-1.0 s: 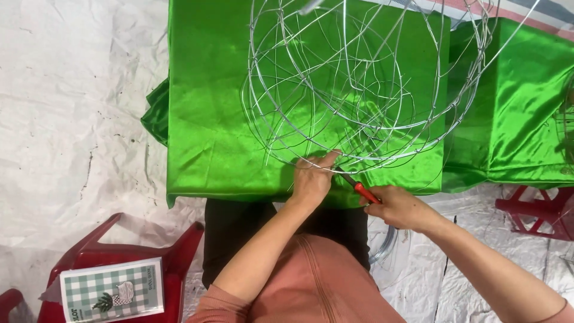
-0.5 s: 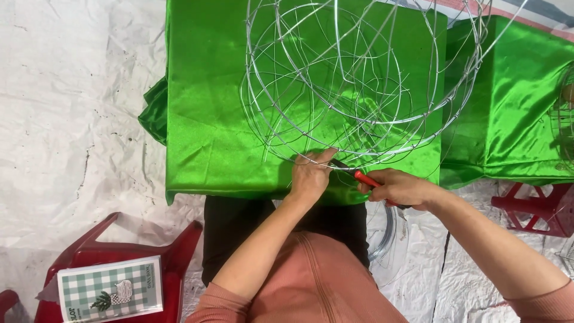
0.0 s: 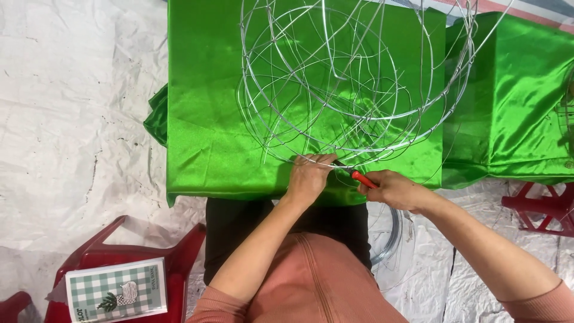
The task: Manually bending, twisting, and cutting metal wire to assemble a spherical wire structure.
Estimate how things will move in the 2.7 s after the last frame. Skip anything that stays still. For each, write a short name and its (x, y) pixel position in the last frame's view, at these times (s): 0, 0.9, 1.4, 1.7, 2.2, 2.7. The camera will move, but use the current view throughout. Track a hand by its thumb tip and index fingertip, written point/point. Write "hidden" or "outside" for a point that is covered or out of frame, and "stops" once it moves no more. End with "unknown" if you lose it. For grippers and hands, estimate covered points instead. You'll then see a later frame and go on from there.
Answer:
spherical silver wire frame: (352, 76) (317, 70) (328, 60) (326, 59) (331, 52) (332, 56)
red-handled pliers: (361, 178) (352, 188) (351, 186) (326, 225) (333, 191) (345, 200)
left hand: (330, 168)/(337, 160) (320, 162)/(329, 161) (324, 162)/(331, 160) (327, 159)/(329, 156) (337, 144)/(340, 149) (337, 149)/(337, 151)
right hand: (369, 197)/(363, 196) (364, 200)/(363, 201) (359, 198)/(360, 196) (334, 251)/(318, 227) (323, 226)/(318, 195) (342, 228)/(330, 203)

